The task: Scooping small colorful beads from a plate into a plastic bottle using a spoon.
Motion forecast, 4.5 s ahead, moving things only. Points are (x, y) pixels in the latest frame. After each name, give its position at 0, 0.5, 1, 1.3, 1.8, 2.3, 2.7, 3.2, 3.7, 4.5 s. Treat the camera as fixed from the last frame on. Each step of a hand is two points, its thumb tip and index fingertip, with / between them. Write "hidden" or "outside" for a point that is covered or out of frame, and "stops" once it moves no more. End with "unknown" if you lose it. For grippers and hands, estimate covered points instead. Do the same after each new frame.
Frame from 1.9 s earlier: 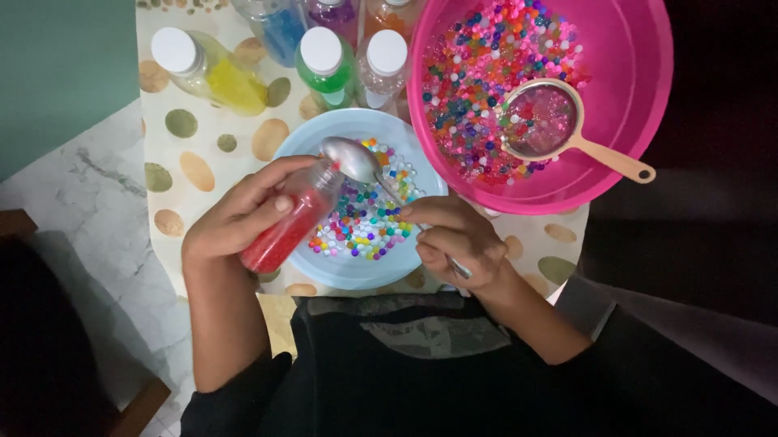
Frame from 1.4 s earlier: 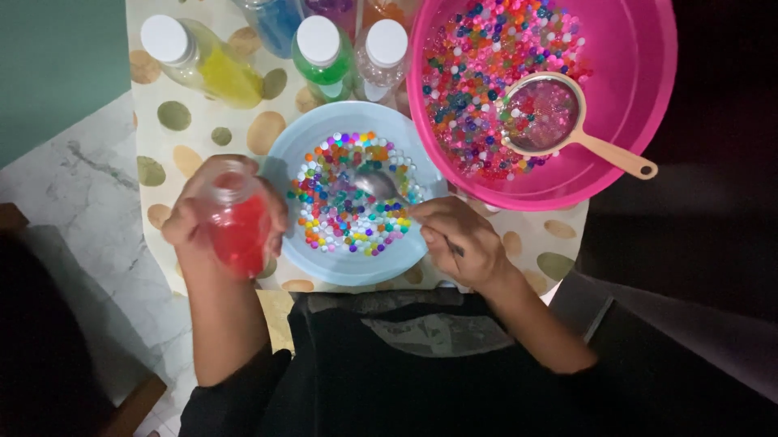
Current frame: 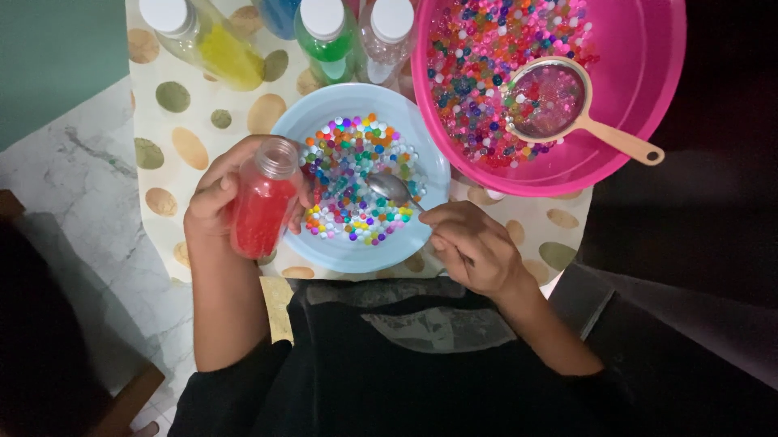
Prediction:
clear bottle of red beads: (264, 202) (267, 202) (269, 203) (276, 205) (298, 211) (297, 211) (292, 213) (291, 213) (293, 212) (302, 216)
metal spoon with pale blue handle: (419, 211) (422, 203) (425, 206) (425, 204) (443, 191) (421, 194) (427, 241) (419, 234) (418, 234) (438, 197)
left hand: (233, 177)/(297, 148) (240, 178)/(300, 150) (245, 179)/(303, 151) (261, 183)/(311, 152) (291, 184)/(330, 155) (291, 187)/(331, 157) (284, 187)/(327, 156) (284, 187)/(325, 154) (285, 182)/(324, 152) (300, 194)/(337, 161)
right hand: (439, 235)/(432, 236) (450, 207)/(439, 213) (464, 203)/(452, 216) (462, 205)/(451, 214) (478, 212)/(467, 212) (459, 243)/(450, 234) (453, 254)/(441, 255) (448, 229)/(437, 242) (450, 222)/(442, 239) (476, 236)/(470, 233)

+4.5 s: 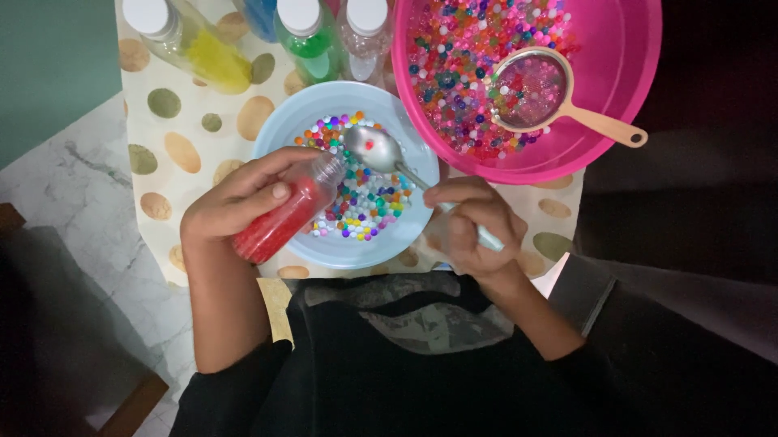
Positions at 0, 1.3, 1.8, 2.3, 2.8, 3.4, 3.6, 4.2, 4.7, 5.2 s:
clear bottle of red beads: (289, 211) (251, 217) (251, 215) (252, 216) (255, 215) (254, 216) (254, 217) (259, 216) (300, 221) (304, 219)
metal spoon with pale blue handle: (421, 185) (388, 220) (390, 221) (396, 216) (404, 219) (402, 221) (397, 223) (395, 228) (436, 202) (412, 210)
left hand: (286, 188)/(323, 156) (211, 210)/(275, 169) (213, 209)/(277, 168) (222, 212)/(279, 171) (221, 211)/(280, 172) (224, 212)/(279, 172) (224, 213)/(278, 173) (232, 209)/(283, 168) (301, 210)/(336, 172) (304, 206)/(339, 167)
right hand: (458, 220)/(454, 219) (411, 253)/(407, 251) (415, 227)/(407, 237) (428, 207)/(419, 221) (432, 245)/(425, 251) (431, 227)/(422, 236) (427, 225)/(416, 236) (428, 219)/(420, 235) (477, 244)/(472, 240) (442, 269)/(440, 254)

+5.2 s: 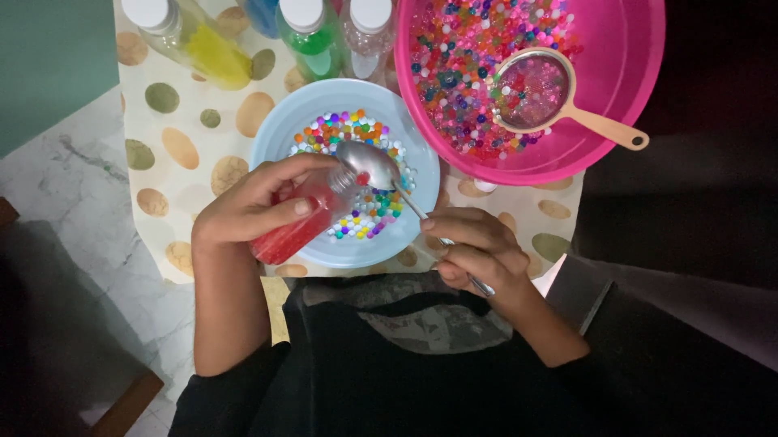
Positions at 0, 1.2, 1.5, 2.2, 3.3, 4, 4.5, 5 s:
clear bottle of red beads: (304, 218) (253, 217) (263, 218) stops
metal spoon with pale blue handle: (413, 211) (385, 224) (393, 221) (396, 222) (389, 227) (387, 227) (384, 234) (376, 227)
left hand: (304, 205)/(340, 166) (203, 198)/(286, 172) (216, 198)/(293, 174) (227, 207)/(301, 177) stops
right hand: (442, 270)/(440, 255) (390, 222)/(394, 234) (410, 218)/(410, 231) (424, 215)/(421, 232) (419, 237)/(412, 244) (397, 262)/(398, 257) (403, 255)/(401, 258) (398, 241)/(398, 250)

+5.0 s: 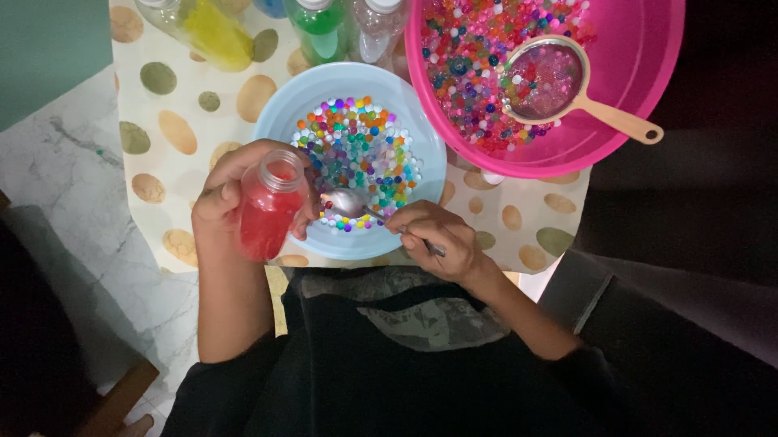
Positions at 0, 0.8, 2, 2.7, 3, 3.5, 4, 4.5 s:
clear bottle of red beads: (270, 206) (271, 208) (278, 183) stops
metal spoon with pale blue handle: (382, 218) (380, 215) (406, 246) (390, 220) (374, 222) (388, 225) (377, 229) (391, 235)
left hand: (224, 191)/(306, 165) (225, 194)/(305, 167) (257, 163)/(307, 130) (243, 156)/(307, 126) (247, 160)/(305, 129) stops
right hand: (405, 233)/(404, 242) (405, 212)/(400, 228) (424, 272)/(424, 269) (400, 266)/(401, 256) (386, 277)/(394, 264) (403, 269)/(403, 263) (387, 276)/(394, 268) (403, 262)/(407, 260)

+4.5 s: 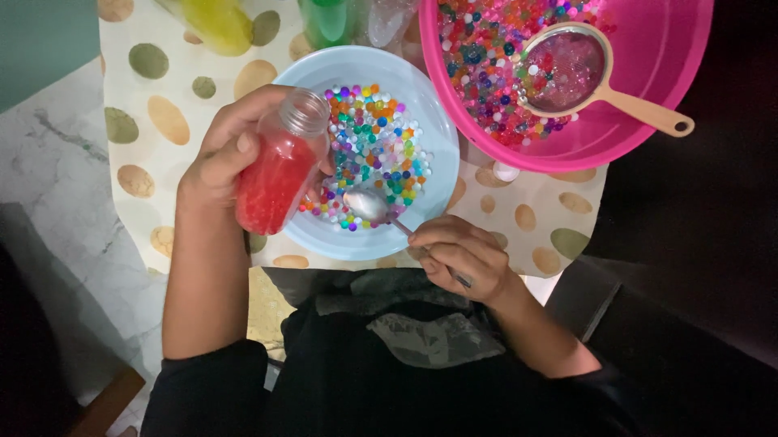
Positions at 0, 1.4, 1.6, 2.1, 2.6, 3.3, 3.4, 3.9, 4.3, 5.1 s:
clear bottle of red beads: (281, 165) (283, 162) (278, 163) (276, 162) (273, 162) (273, 164) (275, 166) (319, 180) (320, 179) (270, 126)
metal spoon with pale blue handle: (404, 231) (385, 221) (375, 224) (367, 224) (363, 224) (358, 230) (359, 230) (457, 179) (431, 167) (414, 208)
left hand: (251, 141)/(311, 110) (255, 140)/(313, 109) (248, 137)/(309, 110) (241, 133)/(309, 105) (235, 135)/(306, 107) (238, 134)/(309, 109) (241, 139)/(306, 109) (325, 161)/(362, 122) (323, 163)/(359, 118) (233, 73)/(309, 83)
right hand: (418, 260)/(422, 258) (413, 234)/(414, 242) (400, 241)/(402, 248) (384, 247)/(386, 250) (375, 252)/(377, 247) (375, 259)/(379, 256) (377, 260)/(382, 257) (481, 227)/(481, 224) (453, 234)/(455, 233) (433, 235)/(432, 227)

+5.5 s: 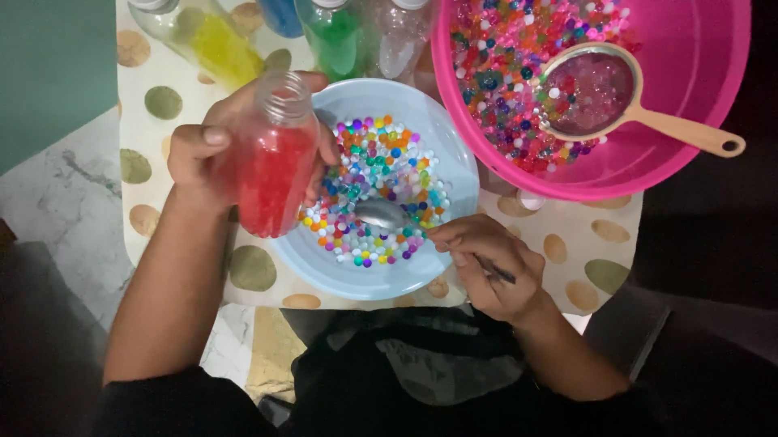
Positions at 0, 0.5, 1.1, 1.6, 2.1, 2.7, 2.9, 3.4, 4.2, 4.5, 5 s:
clear bottle of red beads: (276, 158) (279, 157) (280, 158) (283, 175) (295, 190) (260, 157) (268, 160) (274, 163) stops
metal spoon with pale blue handle: (429, 237) (427, 254) (424, 247) (446, 233) (448, 188) (398, 255) (408, 245) (395, 244) (381, 256) (397, 249) (385, 251)
left hand: (228, 142)/(321, 91) (241, 144)/(320, 93) (244, 142)/(321, 95) (261, 162)/(312, 102) (297, 172)/(341, 128) (228, 132)/(280, 85) (238, 136)/(285, 84) (247, 138)/(299, 93) stops
right hand: (461, 252)/(453, 239) (443, 265)/(443, 248) (449, 258)/(448, 244) (471, 261)/(483, 244) (468, 261)/(481, 242) (429, 302)/(426, 288) (429, 295)/(435, 281) (419, 302)/(416, 282) (393, 289)/(395, 271) (417, 294)/(422, 281) (393, 303)/(406, 289)

